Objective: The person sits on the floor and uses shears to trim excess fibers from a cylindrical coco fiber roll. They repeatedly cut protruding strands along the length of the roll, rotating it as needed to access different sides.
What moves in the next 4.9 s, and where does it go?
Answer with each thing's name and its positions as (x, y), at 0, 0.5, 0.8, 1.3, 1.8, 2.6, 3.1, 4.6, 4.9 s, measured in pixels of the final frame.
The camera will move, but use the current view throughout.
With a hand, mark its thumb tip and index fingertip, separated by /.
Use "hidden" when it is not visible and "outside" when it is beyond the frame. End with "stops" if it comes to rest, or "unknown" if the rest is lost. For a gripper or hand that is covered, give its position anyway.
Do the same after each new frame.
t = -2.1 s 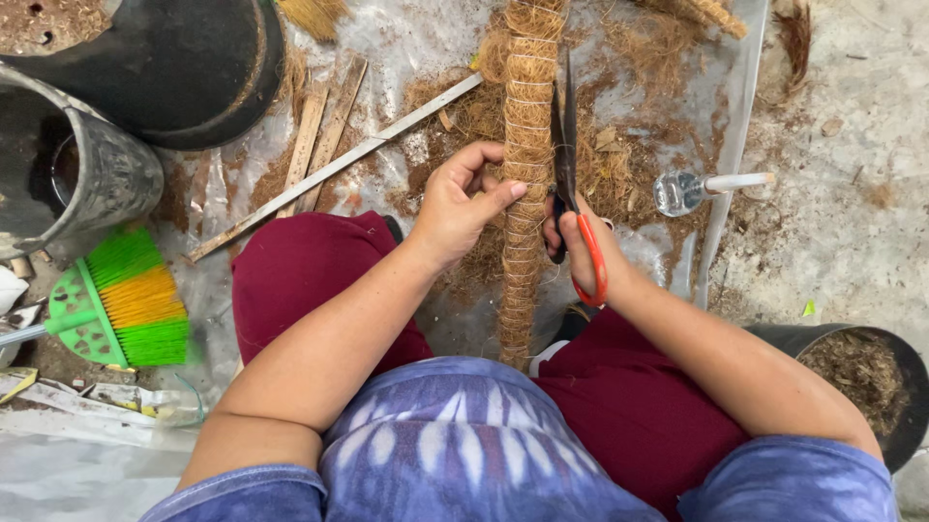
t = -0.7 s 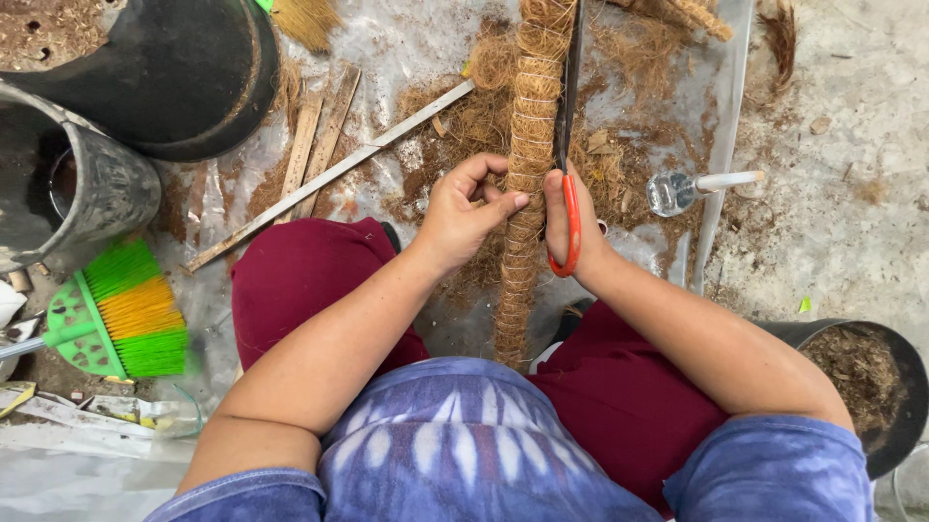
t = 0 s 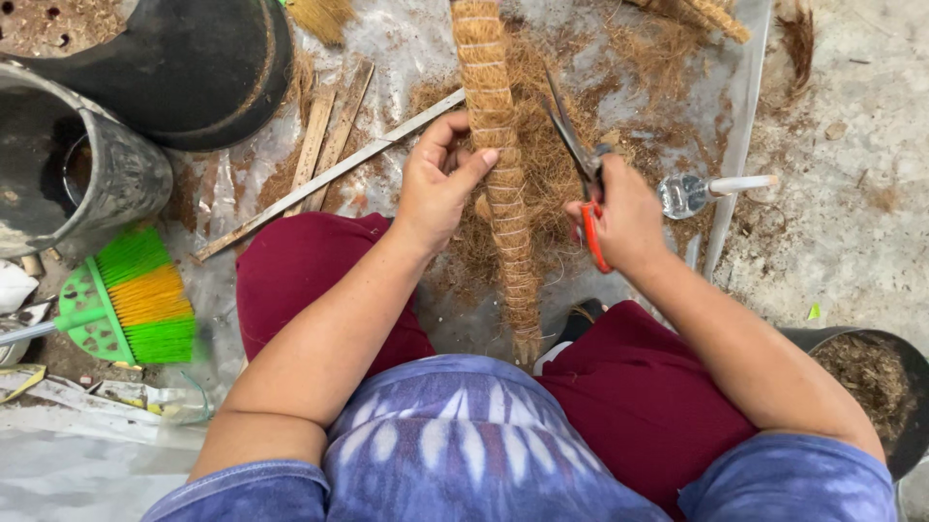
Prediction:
coco fiber pole wrapped with white thread: (501, 167) (515, 172) (516, 173) (511, 175) (519, 177) (498, 181) (498, 186) (495, 198) (496, 197)
shears with red and blue handles: (588, 170) (596, 157) (592, 147) (610, 142) (592, 143) (613, 217) (584, 218) (602, 230) (590, 237)
left hand: (492, 156)/(487, 128) (506, 163)/(501, 125) (508, 166)/(503, 128) (503, 162)/(498, 125) (509, 169)/(503, 129) (482, 150)/(483, 141) (484, 140)/(477, 145) (475, 140)/(472, 140) (478, 140)/(469, 145)
right hand: (560, 202)/(602, 183) (567, 191)/(630, 137) (565, 177)/(635, 132) (590, 176)/(652, 141) (573, 171)/(641, 134) (601, 238)/(650, 184) (573, 238)/(624, 203) (588, 256)/(631, 211) (581, 262)/(623, 215)

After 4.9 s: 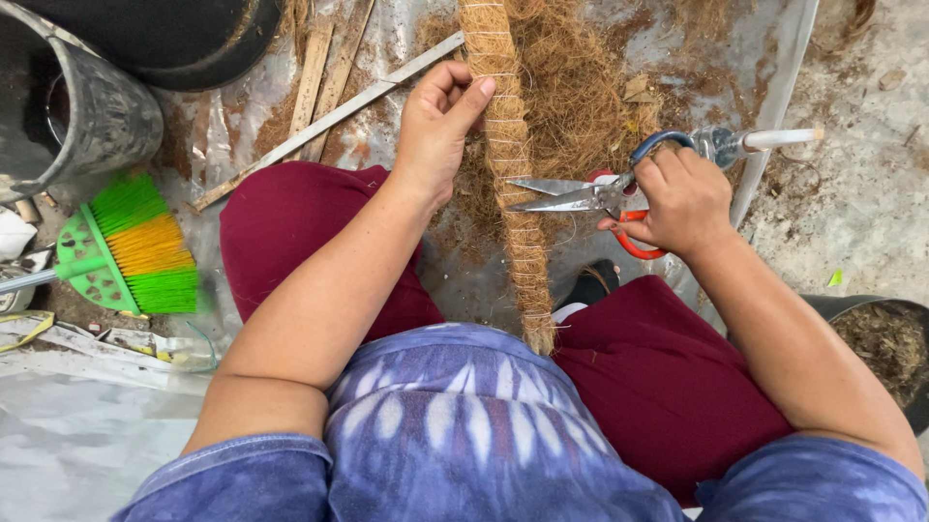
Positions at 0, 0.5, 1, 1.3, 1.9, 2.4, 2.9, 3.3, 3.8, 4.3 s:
coco fiber pole wrapped with white thread: (508, 149) (509, 151) (517, 95) (537, 95) (559, 127) (529, 126) (534, 130) (534, 131) (535, 130) (548, 130)
shears with red and blue handles: (607, 196) (677, 157) (655, 109) (644, 105) (624, 131) (653, 162) (630, 151) (631, 145) (631, 138) (619, 121)
left hand: (491, 83)/(481, 89) (489, 83)/(478, 86) (489, 43)/(477, 15) (538, 121)/(531, 99) (553, 157)/(545, 114) (518, 142)/(512, 120) (528, 144)/(519, 122) (529, 144)/(523, 123) (529, 143)/(521, 121) (543, 147)/(537, 121)
right hand: (595, 222)/(645, 172) (635, 181)/(695, 165) (620, 133)/(634, 136) (601, 121)/(622, 104) (574, 160)/(603, 136) (616, 192)/(668, 157) (608, 177)/(669, 144) (608, 172)/(672, 135) (610, 172)/(678, 148) (590, 154)/(672, 114)

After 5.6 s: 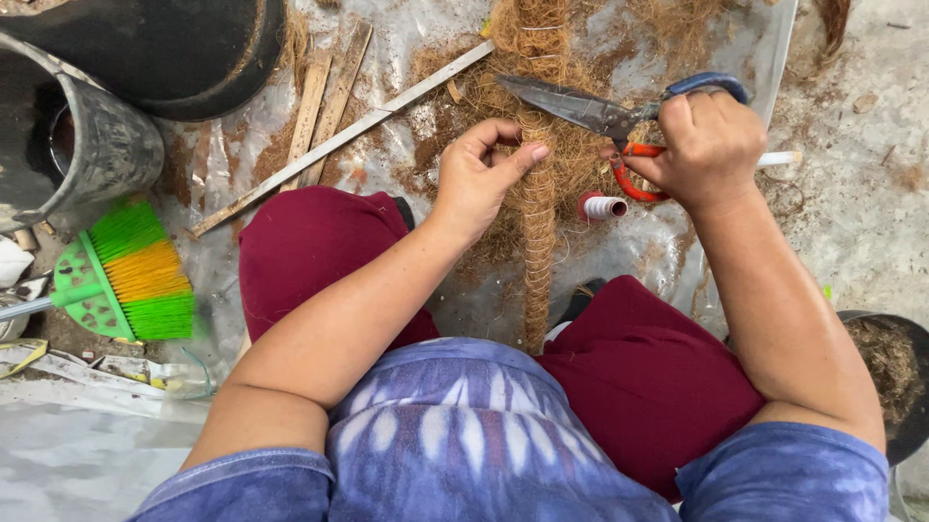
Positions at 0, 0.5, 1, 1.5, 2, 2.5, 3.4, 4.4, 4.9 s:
coco fiber pole wrapped with white thread: (540, 152) (540, 154) (531, 151) (543, 151) (532, 147) (538, 149) (535, 143) (531, 116) (522, 126)
shears with red and blue handles: (617, 123) (614, 130) (612, 131) (627, 100) (635, 97) (610, 95) (608, 115) (590, 152) (564, 194)
left hand: (541, 154)/(525, 140) (536, 154)/(527, 137) (530, 146)/(518, 137) (543, 154)/(531, 139) (533, 147)/(519, 137) (541, 149)/(526, 139) (527, 147)/(522, 137) (518, 145)/(520, 133) (508, 170)/(508, 153)
right hand: (604, 152)/(677, 123) (596, 158)/(668, 111) (595, 159)/(661, 134) (606, 134)/(685, 87) (609, 129)/(682, 110) (594, 126)/(668, 85) (572, 133)/(627, 107) (572, 173)/(572, 165) (549, 211)/(542, 208)

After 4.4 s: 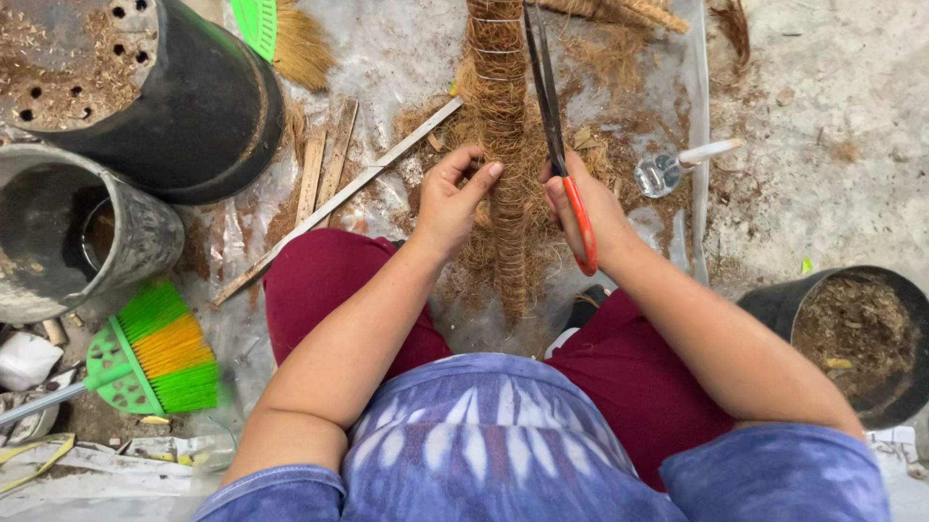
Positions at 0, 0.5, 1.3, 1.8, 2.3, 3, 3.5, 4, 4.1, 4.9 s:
coco fiber pole wrapped with white thread: (504, 145) (498, 155) (523, 156) (521, 151) (513, 146) (508, 146) (529, 145) (467, 148) (472, 151) (478, 152)
shears with red and blue handles: (559, 162) (544, 201) (568, 173) (559, 154) (557, 144) (568, 130) (599, 113) (510, 199) (517, 201) (516, 205)
left hand: (497, 170)/(498, 160) (493, 194)/(490, 180) (512, 200)/(513, 190) (510, 203)/(506, 191) (505, 199)/(503, 193) (500, 193)/(491, 188) (503, 191)/(499, 172) (465, 163)/(463, 146) (468, 171)/(463, 154) (477, 170)/(467, 155)
right hand: (547, 180)/(547, 178) (534, 216)/(528, 220) (561, 197)/(540, 188) (552, 169)/(553, 126) (549, 160)/(536, 144) (558, 150)/(541, 144) (534, 153)/(558, 127) (474, 237)/(495, 215) (497, 225)/(507, 215) (502, 226)/(510, 203)

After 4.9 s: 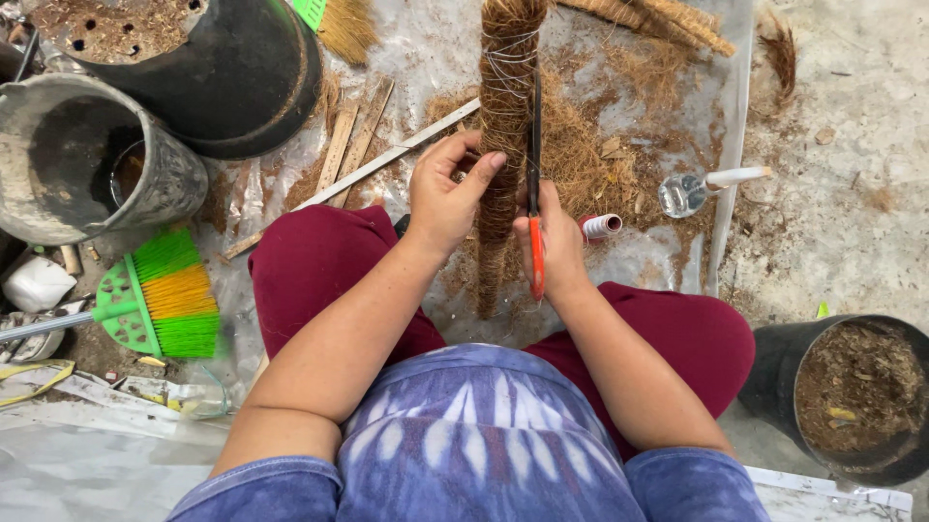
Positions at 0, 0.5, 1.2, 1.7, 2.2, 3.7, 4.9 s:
coco fiber pole wrapped with white thread: (502, 142) (501, 140) (500, 139) (521, 145) (521, 147) (559, 173) (549, 169)
shears with red and blue handles: (533, 200) (542, 201) (551, 193) (563, 161) (569, 162) (719, 100) (727, 100)
left hand: (498, 159)/(491, 144) (496, 155)/(493, 141) (500, 158)/(486, 149) (517, 168)/(504, 152) (519, 167)/(507, 153) (540, 194)/(540, 178) (535, 192)/(531, 181)
right hand: (516, 218)/(527, 199) (522, 216)/(531, 204) (526, 206)/(545, 189) (539, 180)/(552, 160) (549, 180)/(558, 163) (723, 155)/(736, 117) (719, 164)/(733, 125)

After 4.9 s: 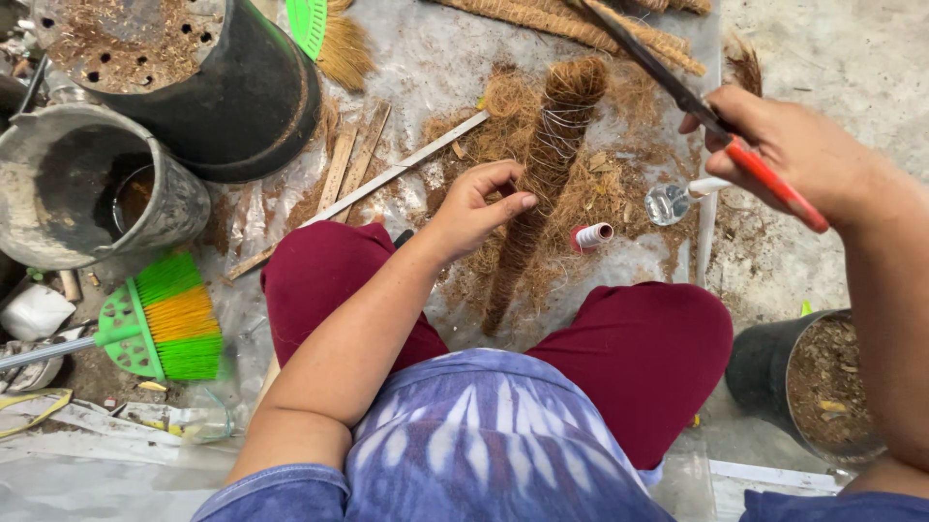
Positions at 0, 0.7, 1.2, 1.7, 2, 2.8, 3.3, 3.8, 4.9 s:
coco fiber pole wrapped with white thread: (544, 181) (538, 175) (535, 172) (536, 169) (535, 168) (525, 170) (510, 158) stops
shears with red and blue handles: (704, 113) (678, 160) (675, 156) (671, 155) (669, 149) (679, 104) (562, 203) (570, 196) (611, 138)
left hand: (532, 202)/(527, 192) (529, 198)/(523, 180) (528, 196)/(520, 187) (528, 194)/(520, 183) (528, 194)/(522, 184) (522, 189)/(513, 179) (513, 170)/(502, 153) (502, 177)/(502, 155) (513, 140)/(509, 121)
right hand: (701, 170)/(711, 135) (657, 196)/(702, 169) (653, 192)/(697, 162) (645, 192)/(707, 184) (640, 188)/(683, 161) (655, 127)/(667, 138) (529, 217)/(545, 206) (546, 202)/(558, 201) (596, 153)/(663, 121)

